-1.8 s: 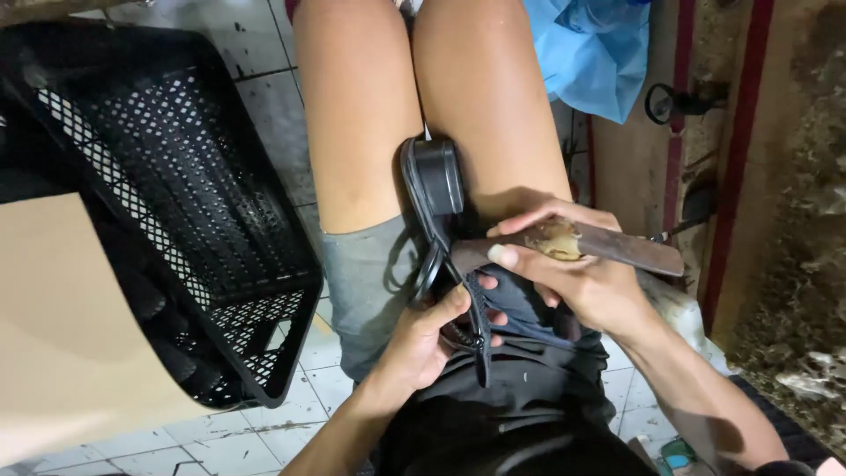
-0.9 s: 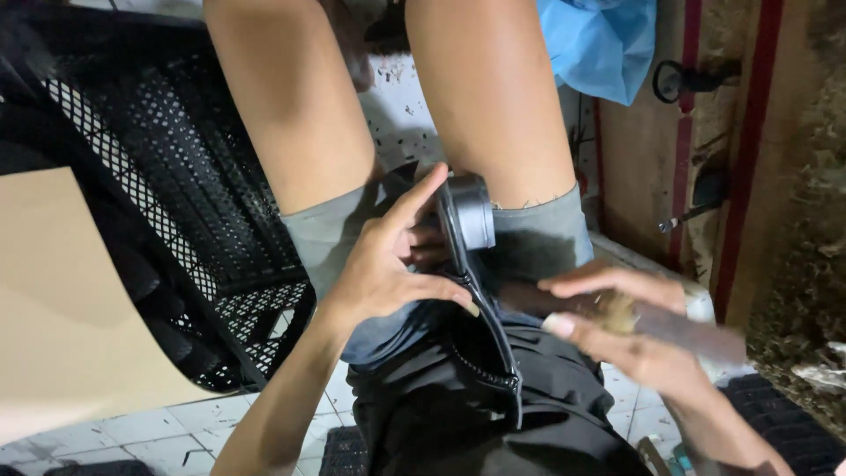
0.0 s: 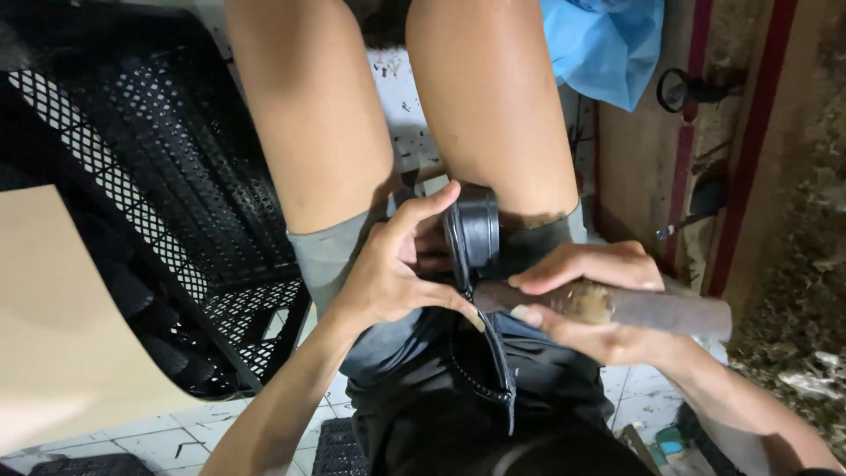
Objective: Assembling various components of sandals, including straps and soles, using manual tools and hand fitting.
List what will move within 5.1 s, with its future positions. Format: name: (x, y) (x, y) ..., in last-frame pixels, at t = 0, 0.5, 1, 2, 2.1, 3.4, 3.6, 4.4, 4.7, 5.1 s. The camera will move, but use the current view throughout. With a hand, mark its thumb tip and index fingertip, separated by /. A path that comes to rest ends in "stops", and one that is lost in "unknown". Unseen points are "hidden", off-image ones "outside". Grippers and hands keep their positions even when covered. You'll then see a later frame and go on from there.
black strappy heeled sandal: (476, 294) (476, 299) (481, 299) (473, 281) (470, 285) outside outside (501, 442) outside outside
cobbler's hammer: (592, 304) (601, 288) (595, 289) (637, 239) (610, 219) outside outside outside outside outside
left hand: (469, 315)/(456, 190) (452, 294)/(447, 193) (466, 300)/(461, 193) (452, 196)/(460, 172) (451, 189)/(460, 174) outside outside/(519, 447) outside/(515, 400) outside outside/(519, 416)
right hand: (522, 316)/(526, 292) (538, 306)/(535, 278) (520, 302)/(523, 281) (542, 239)/(553, 207) (516, 211)/(528, 183) outside outside outside outside outside

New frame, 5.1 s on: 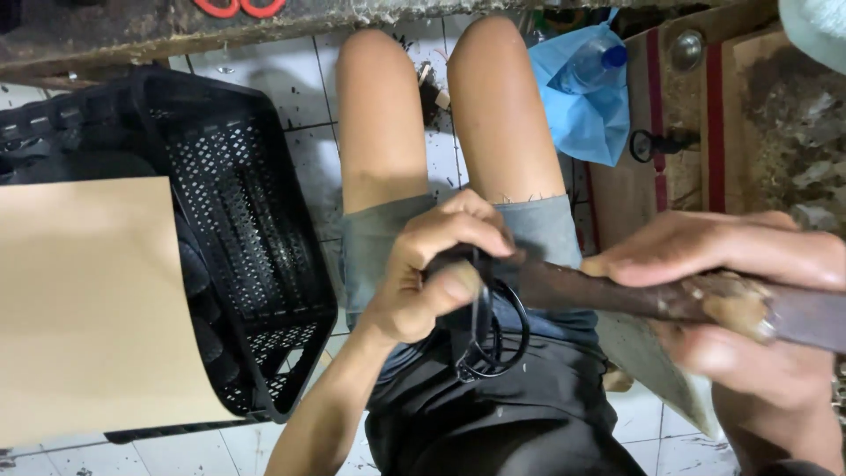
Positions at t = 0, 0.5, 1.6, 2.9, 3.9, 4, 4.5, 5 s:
black strappy heeled sandal: (478, 311) (502, 271) (487, 226) (479, 234) (432, 225) (450, 232) (472, 241) (473, 231)
cobbler's hammer: (720, 304) (654, 263) (611, 203) (591, 242) (565, 318) (627, 311) (586, 304) (591, 243)
left hand: (473, 276)/(509, 254) (463, 155)/(512, 185) (483, 195)/(470, 137) (485, 236)/(471, 147) (461, 256)/(458, 236) (472, 267)/(473, 248) (488, 274)/(489, 237) (485, 249)/(488, 231)
right hand: (661, 341)/(617, 273) (572, 243)/(571, 229) (562, 208)/(558, 187) (537, 241)/(539, 224) (501, 315)/(537, 258) (559, 309)/(560, 269) (531, 296)/(534, 281) (537, 249)/(539, 226)

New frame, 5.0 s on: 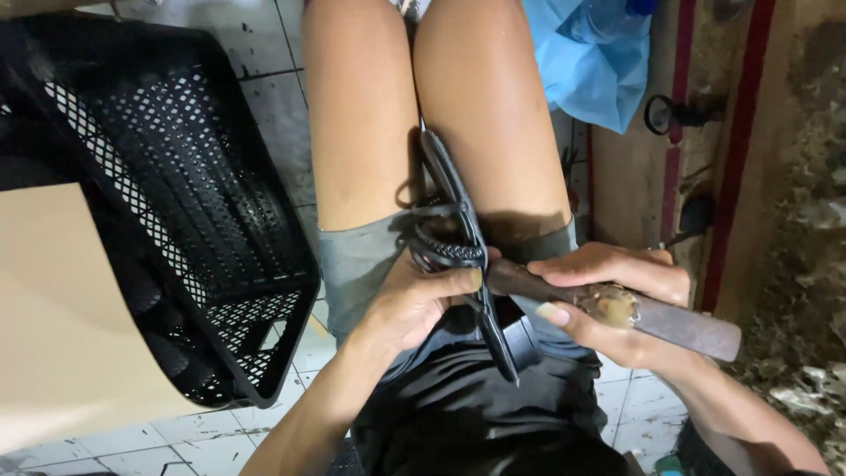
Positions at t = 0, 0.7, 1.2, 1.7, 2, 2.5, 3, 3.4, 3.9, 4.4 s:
black strappy heeled sandal: (465, 254) (466, 246) (478, 290) (475, 293) (474, 292) (477, 294) (477, 294) (473, 289) (485, 276) (477, 257)
cobbler's hammer: (611, 307) (613, 261) (565, 382) (623, 319) (599, 290) (607, 325) (616, 321) (613, 295) (649, 85) hidden
left hand: (479, 280)/(482, 251) (485, 277)/(481, 247) (457, 280)/(446, 221) (486, 309)/(435, 181) (487, 311)/(451, 179) (488, 309)/(446, 177) (490, 308)/(443, 177) (486, 284)/(451, 176) (436, 250)/(439, 216) (410, 230)/(409, 202)
right hand: (544, 304)/(547, 276) (536, 276)/(533, 249) (505, 363)/(523, 334) (571, 329)/(567, 301) (536, 316)/(536, 296) (554, 338)/(554, 316) (566, 323)/(566, 300) (539, 298)/(545, 274) (603, 77)/(625, 33) unknown

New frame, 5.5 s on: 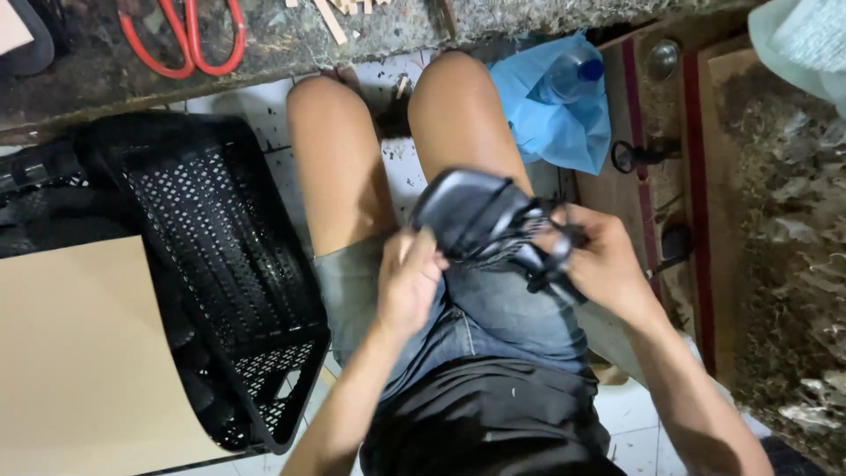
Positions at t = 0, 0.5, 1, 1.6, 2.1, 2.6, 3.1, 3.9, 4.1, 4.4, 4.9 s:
black strappy heeled sandal: (496, 235) (490, 210) (492, 299) (491, 324) (482, 319) (482, 315) (480, 326) (489, 352) (487, 349) (493, 348) (492, 355)
left hand: (461, 247)/(464, 221) (502, 273)/(493, 302) (481, 299)/(470, 259) (484, 344)/(468, 334) (484, 358)/(473, 332) (477, 337)/(467, 325) (476, 333)/(451, 346) (488, 340)/(466, 328) (499, 348)/(472, 324) (510, 355)/(471, 331) (490, 319)/(458, 329)
right hand: (526, 231)/(541, 240) (493, 303)/(517, 284) (546, 348)/(507, 327) (485, 360)/(508, 346) (488, 358)/(514, 342) (487, 330)/(501, 338) (490, 328)/(489, 315) (510, 330)/(528, 296) (510, 319)/(524, 313) (509, 311)/(524, 306) (493, 330)/(506, 291)

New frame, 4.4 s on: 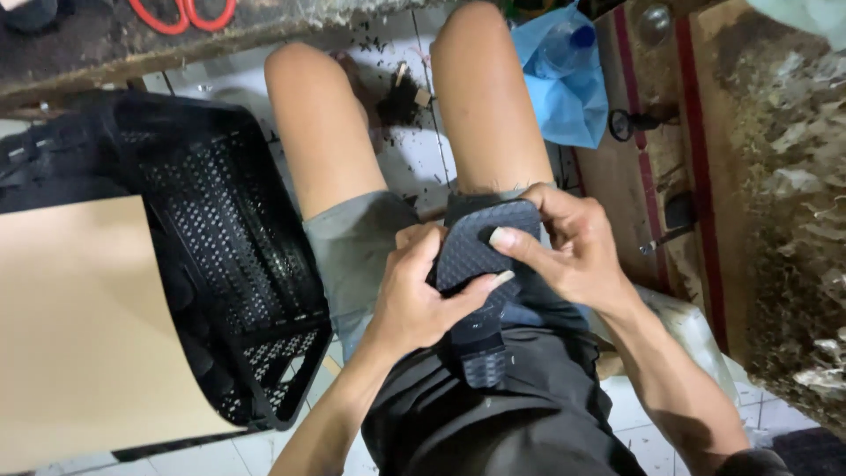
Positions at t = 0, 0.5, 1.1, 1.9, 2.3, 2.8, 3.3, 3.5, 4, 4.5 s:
black strappy heeled sandal: (481, 280) (480, 285) (492, 271) (392, 195) (389, 224) (383, 227) (433, 180) (449, 187) (390, 270) (489, 362)
left hand: (498, 282)/(458, 262) (475, 243)/(445, 260) (486, 312)/(475, 287) (453, 275)/(440, 229) (418, 305)/(440, 234) (434, 312)/(462, 271) (520, 341)/(426, 263) (526, 346)/(433, 268) (288, 354)/(304, 190) (453, 381)/(473, 330)
right hand: (496, 243)/(512, 240) (481, 264)/(493, 225) (498, 222)/(512, 194) (456, 324)/(487, 254) (460, 397)/(512, 312) (487, 380)/(531, 314) (554, 278)/(465, 289) (559, 311)/(471, 307) (475, 356)/(470, 285) (518, 360)/(502, 307)

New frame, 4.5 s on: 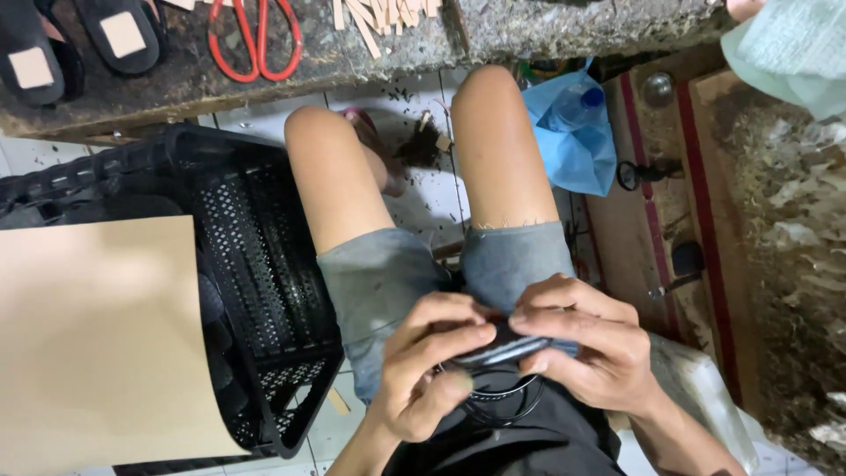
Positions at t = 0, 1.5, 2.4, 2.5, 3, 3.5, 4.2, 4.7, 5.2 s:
black strappy heeled sandal: (500, 364) (510, 255) (464, 216) (464, 216) (464, 216) (471, 225) (469, 323) (481, 350) (559, 225)
black strappy heeled sandal: hidden hidden outside outside outside (310, 118) (418, 209) (406, 179) hidden
left hand: (468, 375)/(487, 332) (483, 245)/(470, 243) (387, 166)/(372, 155) (386, 140)/(378, 130) outside (356, 162)/(356, 142) (455, 378)/(452, 256) (486, 317)/(454, 242) unknown
right hand: (526, 362)/(513, 314) (533, 265)/(556, 257) outside outside outside (509, 264)/(500, 192) (458, 305)/(531, 246) (481, 359)/(510, 226) (568, 114)/outside

